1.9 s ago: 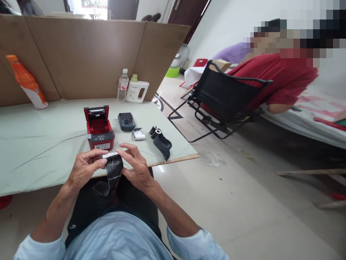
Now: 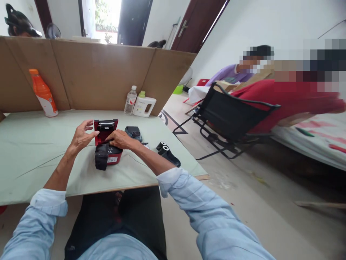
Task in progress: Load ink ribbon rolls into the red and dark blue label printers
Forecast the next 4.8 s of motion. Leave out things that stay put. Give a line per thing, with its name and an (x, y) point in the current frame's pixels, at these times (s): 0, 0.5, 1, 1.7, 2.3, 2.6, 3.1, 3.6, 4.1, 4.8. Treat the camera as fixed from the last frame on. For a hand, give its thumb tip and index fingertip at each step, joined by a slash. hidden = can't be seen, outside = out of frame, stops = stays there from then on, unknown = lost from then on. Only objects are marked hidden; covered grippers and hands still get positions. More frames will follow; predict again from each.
ink ribbon roll with long black tail: (103, 152) (105, 152) (105, 151) (103, 153) (103, 153) (105, 153) (102, 149) (105, 140) (112, 140) (110, 152)
left hand: (99, 132)/(94, 122) (99, 131)/(95, 120) (100, 130)/(96, 120) (99, 131)/(97, 120) (92, 151)/(103, 139) (99, 153)/(109, 143) (105, 138)/(108, 137) (106, 133)/(107, 135) (107, 132)/(113, 134) (98, 139)/(107, 136)
right hand: (110, 142)/(103, 142) (111, 143)/(103, 142) (110, 142)/(103, 141) (117, 143)/(112, 144) (125, 143)/(121, 143) (120, 140)/(117, 141) (112, 142)/(112, 144) (111, 145)/(112, 144) (109, 145)/(112, 143) (118, 158)/(110, 157)

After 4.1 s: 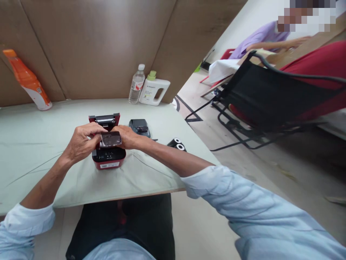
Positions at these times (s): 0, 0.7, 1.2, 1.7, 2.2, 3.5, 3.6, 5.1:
red label printer with black lid: (108, 146) (108, 146) (105, 146) (104, 147) (104, 145) (85, 142) (73, 136) (73, 139)
ink ribbon roll with long black tail: (110, 139) (108, 156) (108, 159) (106, 147) (104, 148) (84, 148) (71, 139) (71, 144)
left hand: (102, 134)/(110, 137) (90, 144)/(101, 139) (96, 135)/(96, 123) (99, 163)/(99, 141) (99, 162)/(93, 136) (88, 156)/(70, 132) (78, 148)/(60, 126) (133, 135)/(130, 124)
right hand: (108, 146)/(111, 143) (118, 164)/(108, 163) (111, 181)/(109, 167) (110, 166)/(113, 138) (108, 166)/(117, 137) (92, 161)/(96, 135) (81, 153)/(87, 129) (134, 128)/(138, 127)

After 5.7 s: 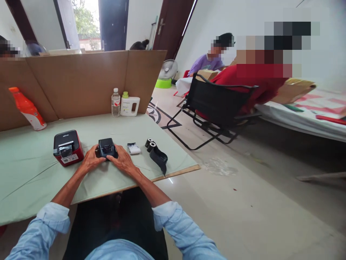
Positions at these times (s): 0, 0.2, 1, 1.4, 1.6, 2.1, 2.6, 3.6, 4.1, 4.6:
left hand: (104, 159)/(101, 145) (99, 156)/(101, 145) (99, 147)/(100, 143) (100, 149)/(103, 146) (100, 150)/(103, 148) (102, 146)/(101, 146) (102, 146)/(101, 146) (102, 146)/(104, 139) (102, 143)/(105, 137) (103, 140)/(106, 137)
right hand: (108, 156)/(111, 147) (108, 160)/(112, 144) (105, 160)/(112, 141) (106, 160)/(113, 141) (107, 160)/(113, 141) (107, 161)/(113, 141) (107, 160)/(112, 140) (106, 159)/(113, 139) (114, 151)/(115, 139) (115, 142)/(113, 136)

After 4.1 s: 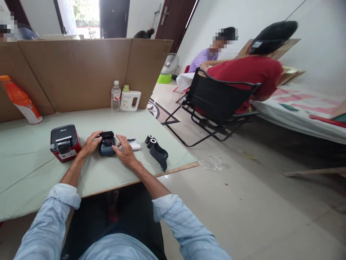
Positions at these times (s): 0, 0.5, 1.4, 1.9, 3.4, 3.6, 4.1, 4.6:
white ribbon roll with short black tail: (135, 145) (135, 145) (135, 145) (135, 145) (132, 141) (131, 139) (126, 138) (130, 139)
left hand: (101, 138)/(104, 132) (102, 135)/(105, 132) (102, 130)/(105, 130) (102, 128)/(104, 130) (102, 128)/(104, 130) (102, 126)/(104, 131) (103, 128)/(106, 131) (107, 138)/(109, 135)
right hand: (113, 146)/(114, 135) (115, 138)/(112, 131) (111, 141)/(109, 132) (110, 138)/(106, 138) (134, 139)/(131, 140) (133, 136)/(130, 137) (130, 134)/(129, 135) (134, 135)/(131, 134)

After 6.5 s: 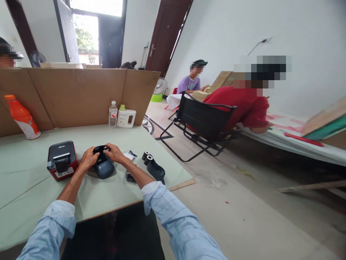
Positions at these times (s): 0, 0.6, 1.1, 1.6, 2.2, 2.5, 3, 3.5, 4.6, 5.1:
dark blue label printer: (103, 163) (102, 161) (102, 161) (102, 164) (102, 165) (102, 165) (99, 166) (98, 179) (108, 233) (108, 232)
left hand: (99, 153)/(99, 151) (93, 141)/(94, 140) (95, 143)/(95, 143) (97, 156)/(93, 153) (94, 153)/(95, 151) (93, 158)/(95, 152) (93, 165)/(95, 156) (91, 178)/(94, 164) outside/(85, 201) outside/(85, 200)
right hand: (104, 152)/(102, 149) (102, 147)/(104, 139) (100, 149)/(100, 150) (102, 147)/(102, 147) (99, 149)/(97, 147) (101, 152)/(96, 148) (97, 175)/(104, 152) (96, 191)/(103, 162) outside/(117, 204) outside/(116, 201)

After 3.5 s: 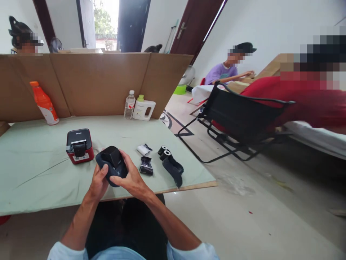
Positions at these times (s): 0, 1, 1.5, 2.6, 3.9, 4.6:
dark blue label printer: (112, 165) (123, 214) (123, 214) (128, 215) (119, 236) (119, 227)
left hand: (107, 164)/(108, 151) (127, 238)/(102, 183) (128, 244)/(101, 182) (125, 245)/(110, 183) unknown
right hand: (111, 176)/(118, 150) (133, 251)/(135, 190) (133, 247)/(134, 187) (138, 236)/(140, 189) (115, 248)/(117, 198) (122, 242)/(121, 196)

